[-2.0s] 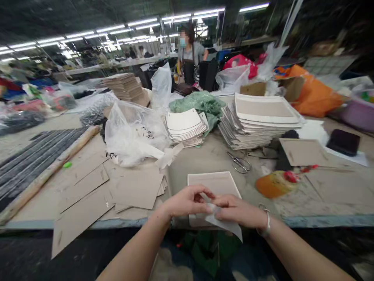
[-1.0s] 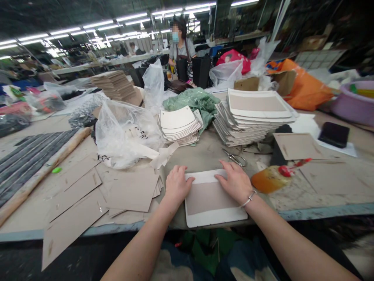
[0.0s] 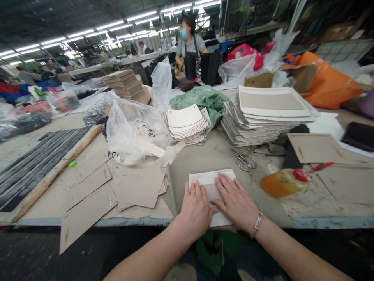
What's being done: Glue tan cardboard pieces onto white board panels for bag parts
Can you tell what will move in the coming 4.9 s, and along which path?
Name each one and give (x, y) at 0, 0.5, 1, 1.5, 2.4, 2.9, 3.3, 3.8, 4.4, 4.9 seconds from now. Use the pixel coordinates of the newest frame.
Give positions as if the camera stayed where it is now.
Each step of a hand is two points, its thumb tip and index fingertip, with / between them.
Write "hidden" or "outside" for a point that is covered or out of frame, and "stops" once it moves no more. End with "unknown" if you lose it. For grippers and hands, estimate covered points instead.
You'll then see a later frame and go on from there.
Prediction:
white panel with tan cardboard: (213, 195) (213, 195) (213, 195) (213, 195) (213, 195) (213, 195) (218, 199) (216, 192) (217, 196) (227, 163)
white fabric strip: (209, 179) (209, 179) (209, 179) (209, 179) (209, 179) (209, 179) (213, 180) (215, 174) (216, 175) (237, 184)
left hand: (216, 209)/(204, 187) (216, 207)/(206, 186) (216, 208)/(205, 185) (217, 210)/(205, 184) (217, 209)/(205, 185) (217, 210)/(205, 185) (201, 187)/(196, 175) (193, 173)/(196, 171) (189, 174)/(196, 173) (170, 169)/(185, 160)
right hand: (214, 200)/(216, 179) (213, 200)/(216, 179) (217, 196)/(222, 175) (219, 192)/(222, 173) unknown

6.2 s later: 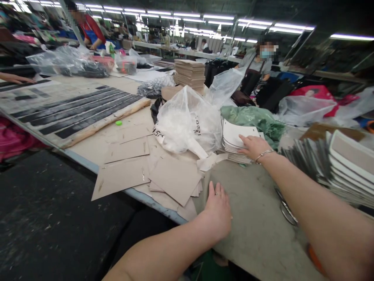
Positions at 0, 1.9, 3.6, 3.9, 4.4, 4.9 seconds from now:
white board panel: (240, 134) hidden (294, 268) stops
tan cardboard piece: (122, 176) (124, 178) (240, 207) (269, 216) (258, 221) (248, 217)
left hand: (232, 213)/(228, 195) (148, 198)/(149, 161) outside/(265, 226) (260, 247)/(250, 197) (238, 202)/(231, 205) (229, 200)/(223, 208)

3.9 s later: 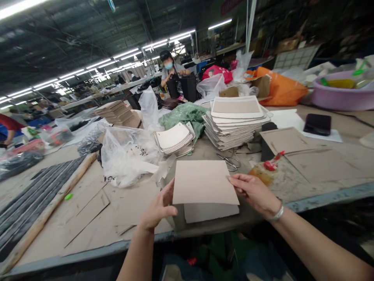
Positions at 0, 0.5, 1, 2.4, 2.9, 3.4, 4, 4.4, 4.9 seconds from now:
tan cardboard piece: (203, 183) (207, 190) (208, 191) (208, 190) (207, 191) stops
left hand: (178, 216)/(182, 181) (182, 189)/(182, 195) (185, 190)/(184, 200) (186, 190)/(184, 195) stops
right hand: (231, 179)/(231, 184) (227, 183)/(227, 188) (225, 185)/(226, 188) (225, 183)/(228, 187) (225, 183)/(227, 186) (226, 183)/(227, 186) (224, 182)/(227, 186) (224, 182)/(226, 182) (196, 203)/(197, 182)

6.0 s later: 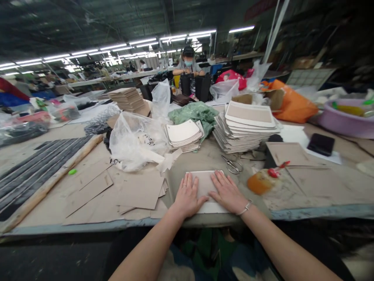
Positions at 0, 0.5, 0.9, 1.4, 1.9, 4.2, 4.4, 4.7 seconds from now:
glue bottle with red nozzle: (262, 181) (262, 181) (253, 181) (213, 183) (217, 183) (260, 176) stops
left hand: (208, 198)/(198, 178) (210, 217)/(207, 196) (212, 218)/(209, 201) (214, 219)/(208, 202) (214, 219)/(208, 203) (155, 182)/(149, 177) (159, 177)/(154, 172) (160, 167)/(158, 166)
right hand: (209, 192)/(212, 175) (266, 193)/(286, 184) (245, 187)/(258, 170) (219, 189)/(211, 177) (224, 188)/(214, 180) unknown

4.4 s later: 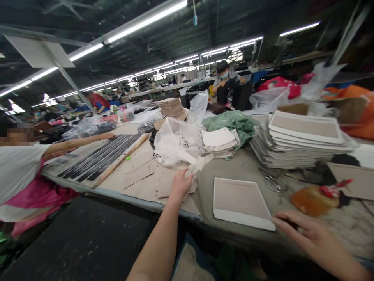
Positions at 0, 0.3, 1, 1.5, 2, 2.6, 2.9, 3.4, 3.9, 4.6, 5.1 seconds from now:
white fabric strip: (200, 163) (202, 162) (243, 225) (237, 187) (235, 185) stops
left hand: (192, 174)/(188, 169) (192, 166)/(191, 165) (234, 207)/(235, 213) (220, 182)/(218, 186) (220, 180)/(217, 182) (243, 208)/(232, 188) (245, 208)/(230, 187) (243, 207)/(229, 187) (240, 206)/(228, 186) (238, 202)/(229, 184) (236, 202)/(228, 185)
right hand: (276, 224)/(275, 222) (253, 209)/(251, 215) (258, 231)/(238, 196) (256, 187)/(255, 181) (250, 185)/(252, 178) (237, 200)/(240, 186) (236, 201)/(238, 187) (236, 200)/(238, 186) (238, 198)/(244, 185) (242, 197)/(250, 185) (242, 197)/(250, 185)

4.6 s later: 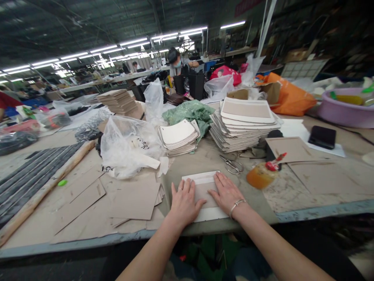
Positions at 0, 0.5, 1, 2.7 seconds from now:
left hand: (205, 200)/(195, 182) (204, 199)/(195, 182) (202, 199)/(195, 182) (147, 167)/(153, 167)
right hand: (210, 190)/(215, 175) (209, 190)/(214, 175) (212, 189)/(217, 174) (225, 113)/(229, 103)

